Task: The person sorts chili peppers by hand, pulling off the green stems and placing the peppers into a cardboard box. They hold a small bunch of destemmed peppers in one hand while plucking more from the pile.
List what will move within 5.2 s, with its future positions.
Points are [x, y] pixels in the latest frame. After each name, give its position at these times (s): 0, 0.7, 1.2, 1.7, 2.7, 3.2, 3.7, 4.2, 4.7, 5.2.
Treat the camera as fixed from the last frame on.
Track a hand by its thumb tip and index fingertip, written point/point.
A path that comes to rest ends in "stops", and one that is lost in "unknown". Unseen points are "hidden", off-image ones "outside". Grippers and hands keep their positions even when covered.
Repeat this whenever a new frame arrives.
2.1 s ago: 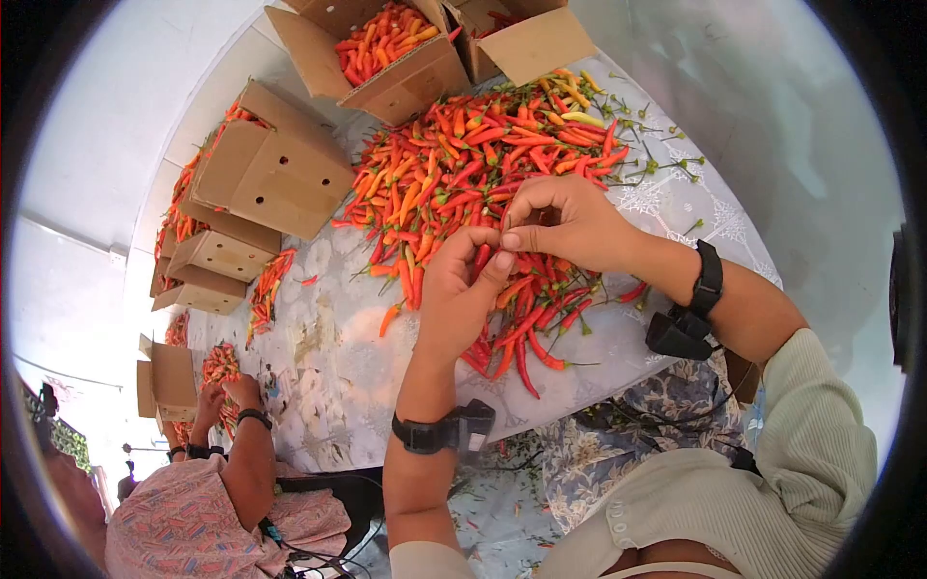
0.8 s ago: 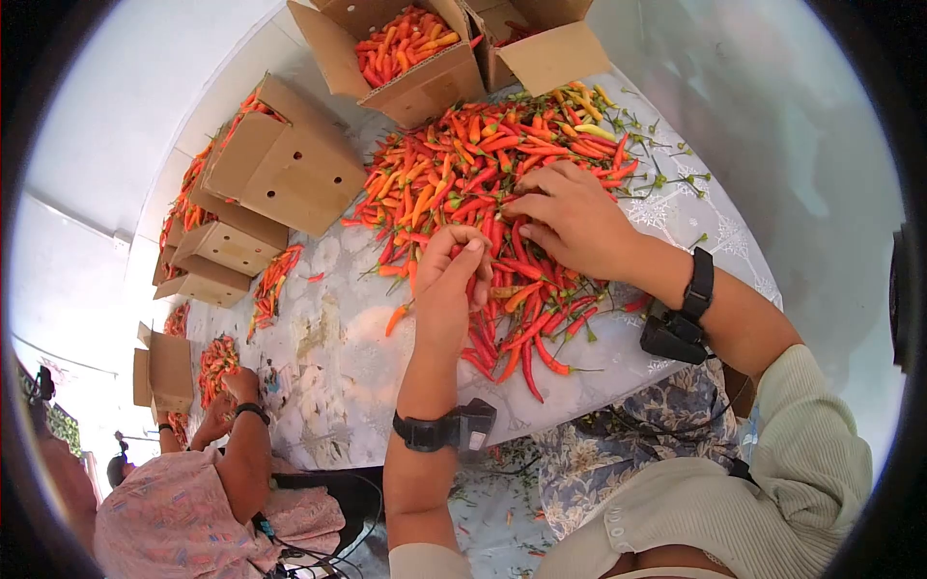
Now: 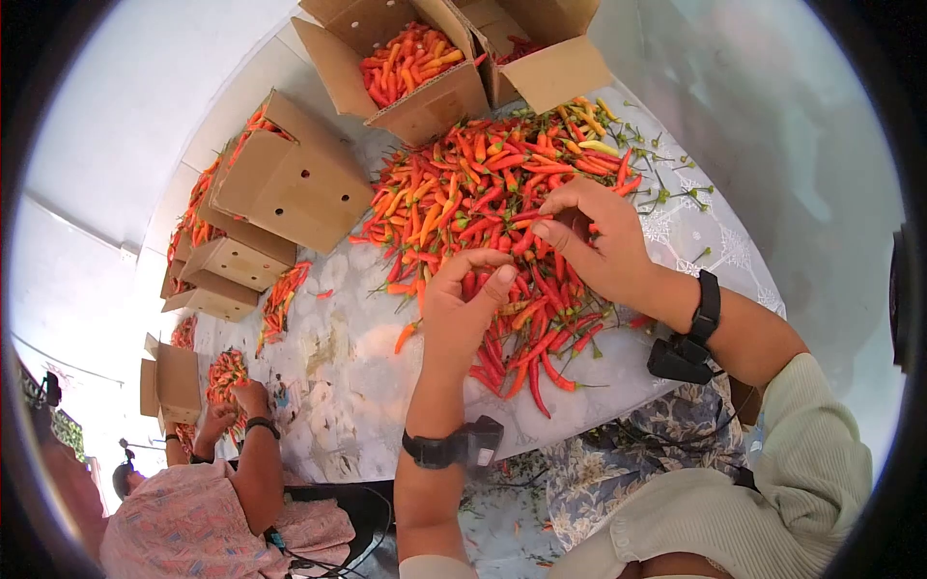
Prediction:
bunch of destemmed red chili peppers: [472, 284] [472, 281] [486, 288] [493, 292] [468, 271] [478, 281] [488, 291] [496, 293] [466, 294] [458, 295]
slim red chili pepper: [524, 242] [503, 291] [511, 286] [521, 284] hidden hidden hidden hidden hidden hidden
left hand: [506, 268]/[501, 263] [496, 261]/[496, 251] [515, 277]/[516, 265] [515, 285]/[519, 274] [485, 260]/[489, 258] [505, 268]/[505, 259] [520, 282]/[517, 269] [520, 286]/[521, 271] [464, 255]/[474, 252] [454, 255]/[468, 261]
right hand: [544, 229]/[552, 215] [530, 295]/[529, 285] [527, 261]/[529, 257] [526, 263]/[538, 274] [572, 312]/[560, 317] [534, 256]/[534, 251] [528, 263]/[530, 260] [532, 257]/[536, 269] [574, 194]/[568, 190] [578, 219]/[594, 214]

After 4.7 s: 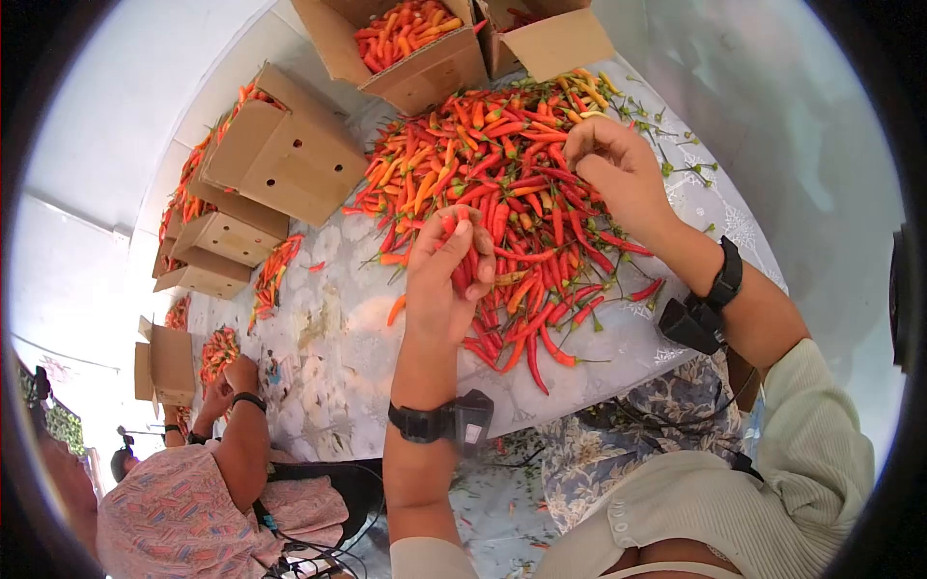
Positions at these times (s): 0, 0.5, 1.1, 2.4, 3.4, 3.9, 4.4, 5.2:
bunch of destemmed red chili peppers: [462, 261] [454, 261] [460, 242] [483, 251] [463, 248] [478, 275] [478, 252] [486, 255]
red chili pepper: hidden hidden [519, 202] [515, 256] hidden hidden hidden hidden
red chili pepper: hidden hidden hidden hidden hidden [491, 256] [507, 254] [524, 256]
left hand: [460, 219]/[471, 217] [449, 219]/[464, 226] [490, 230]/[490, 225] [515, 245]/[514, 235] [493, 236]/[488, 232] [482, 229]/[494, 234] [510, 252]/[506, 242] [520, 256]/[512, 245]
right hand: [576, 160]/[571, 155] [580, 187]/[596, 184] [530, 229]/[541, 220] [536, 241]/[547, 234] [545, 222]/[568, 207] [530, 258]/[523, 244] [524, 247]/[523, 241] [531, 221]/[531, 233]

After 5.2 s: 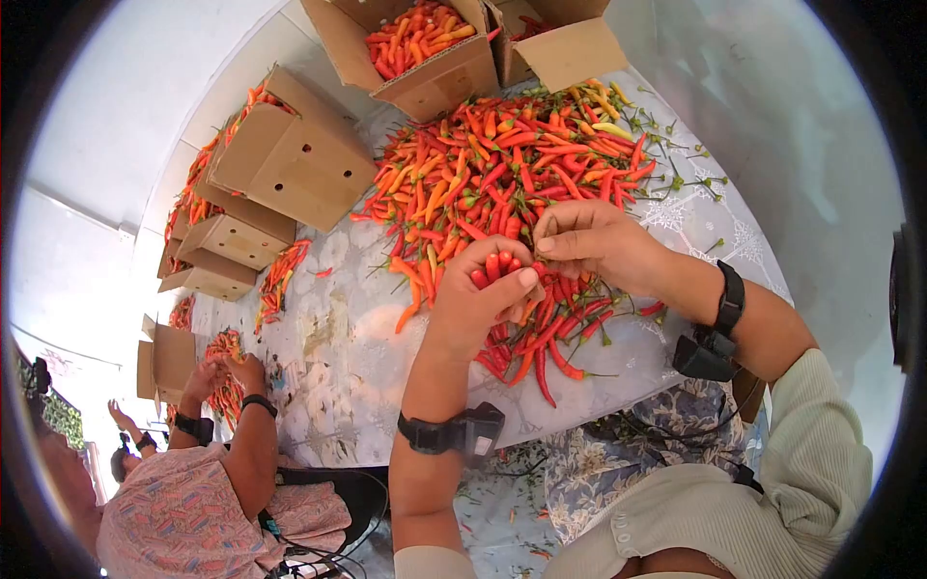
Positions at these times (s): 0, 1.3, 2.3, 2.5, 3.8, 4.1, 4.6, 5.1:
bunch of destemmed red chili peppers: [498, 269] [487, 296] [507, 285] [489, 266] [464, 279] [472, 283] [472, 261] [495, 269]
red chili pepper: hidden [506, 271] [545, 290] hidden hidden hidden hidden hidden
plump red chili pepper: hidden hidden hidden hidden [545, 219] [535, 212] [518, 266] [527, 276]
left hand: [532, 272]/[524, 259] [494, 241]/[502, 242] [542, 293]/[531, 266] [523, 271]/[515, 246] [456, 235]/[476, 241] [474, 240]/[483, 242] [502, 247]/[498, 235] [520, 268]/[516, 249]
right hand: [544, 237]/[543, 248] [545, 256]/[534, 243] [546, 252]/[542, 264] [573, 182]/[566, 185] [552, 235]/[556, 223] [556, 197]/[555, 189] [546, 284]/[543, 273] [543, 244]/[539, 236]

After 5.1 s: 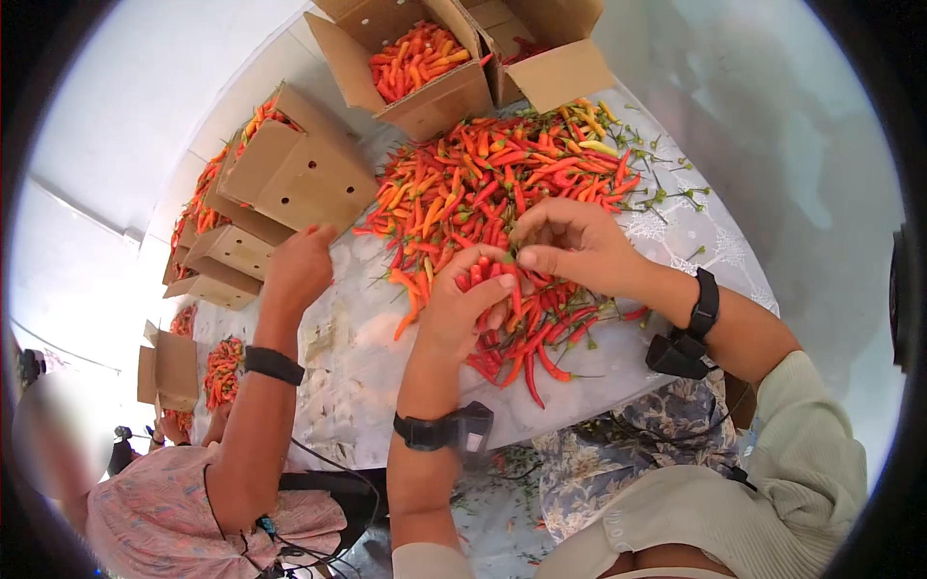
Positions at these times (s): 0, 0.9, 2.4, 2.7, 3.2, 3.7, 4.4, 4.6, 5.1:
bunch of destemmed red chili peppers: [485, 276] [497, 284] [451, 268] [440, 266] [449, 267] [468, 277] [469, 273] stops
plump red chili pepper: [514, 282] [527, 281] [720, 54] outside hidden hidden hidden hidden hidden
left hand: [508, 276]/[505, 258] [529, 289]/[524, 275] [471, 247]/[477, 258] [449, 238]/[461, 253] [472, 248]/[471, 256] [479, 252]/[489, 257] [507, 269]/[492, 261] [507, 269]/[490, 262] [491, 260]/[485, 258]
right hand: [527, 253]/[524, 246] [529, 254]/[533, 266] [732, 104]/[757, 52] outside [557, 203]/[553, 192] [566, 182]/[555, 157] [536, 207]/[530, 188] [507, 210]/[487, 191] [504, 200]/[487, 186]

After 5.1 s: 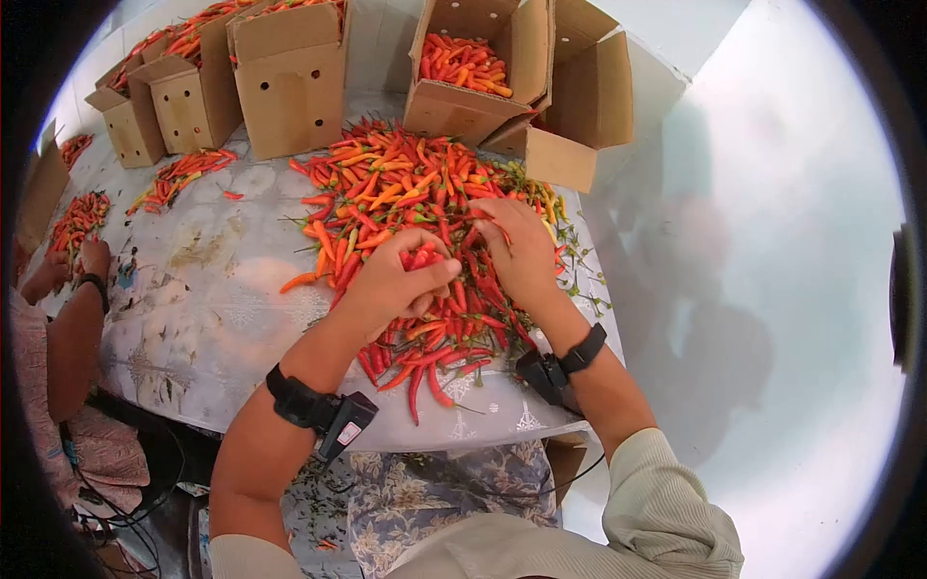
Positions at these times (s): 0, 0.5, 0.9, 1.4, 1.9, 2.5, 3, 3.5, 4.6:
bunch of destemmed red chili peppers: [423, 262] [405, 246] [419, 260] [433, 276] [435, 273] [417, 261] [421, 262] [435, 279] [443, 282]
red chili pepper: hidden [466, 263] [443, 293] [455, 296] hidden hidden hidden hidden hidden
red chili pepper: hidden hidden hidden hidden hidden hidden [535, 230] [453, 308] [462, 296]
left hand: [455, 267]/[444, 262] [437, 240]/[430, 240] [457, 262]/[448, 261] [468, 287]/[460, 281] [468, 286]/[460, 282] [448, 252]/[441, 247] [450, 268]/[444, 258] [466, 293]/[462, 284] [468, 290]/[470, 283]
right hand: [483, 225]/[478, 205] [488, 277]/[483, 262] [484, 274]/[475, 273] [475, 283]/[476, 283] [482, 277]/[489, 279] [551, 244]/[558, 237] [538, 234]/[541, 223] [480, 296]/[487, 268] [492, 286]/[502, 286]

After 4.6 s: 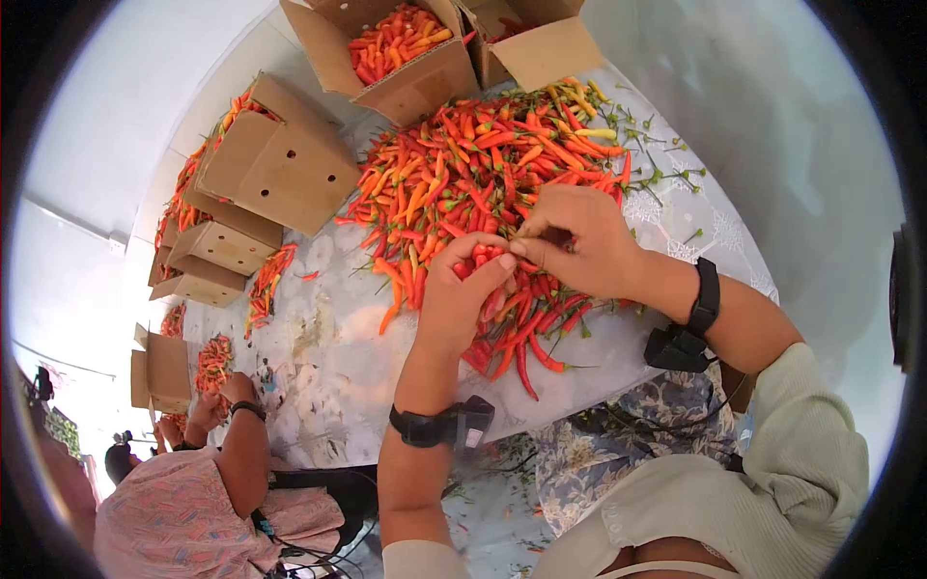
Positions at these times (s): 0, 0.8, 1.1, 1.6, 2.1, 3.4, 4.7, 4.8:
bunch of destemmed red chili peppers: [479, 265] [449, 253] [446, 250] [439, 248] [436, 252] [481, 271] [444, 247] [447, 249]
left hand: [508, 259]/[509, 249] [471, 241]/[464, 232] [463, 235]/[460, 232] [457, 237]/[452, 232] [454, 236]/[451, 237] [504, 269]/[500, 249] [462, 236]/[455, 224] [470, 237]/[458, 223]
right hand: [522, 246]/[535, 239] [559, 283]/[562, 266] [547, 205]/[547, 189] [533, 364]/[516, 366] [518, 233]/[507, 221] [521, 233]/[526, 251] [533, 222]/[526, 215] [530, 231]/[524, 227]

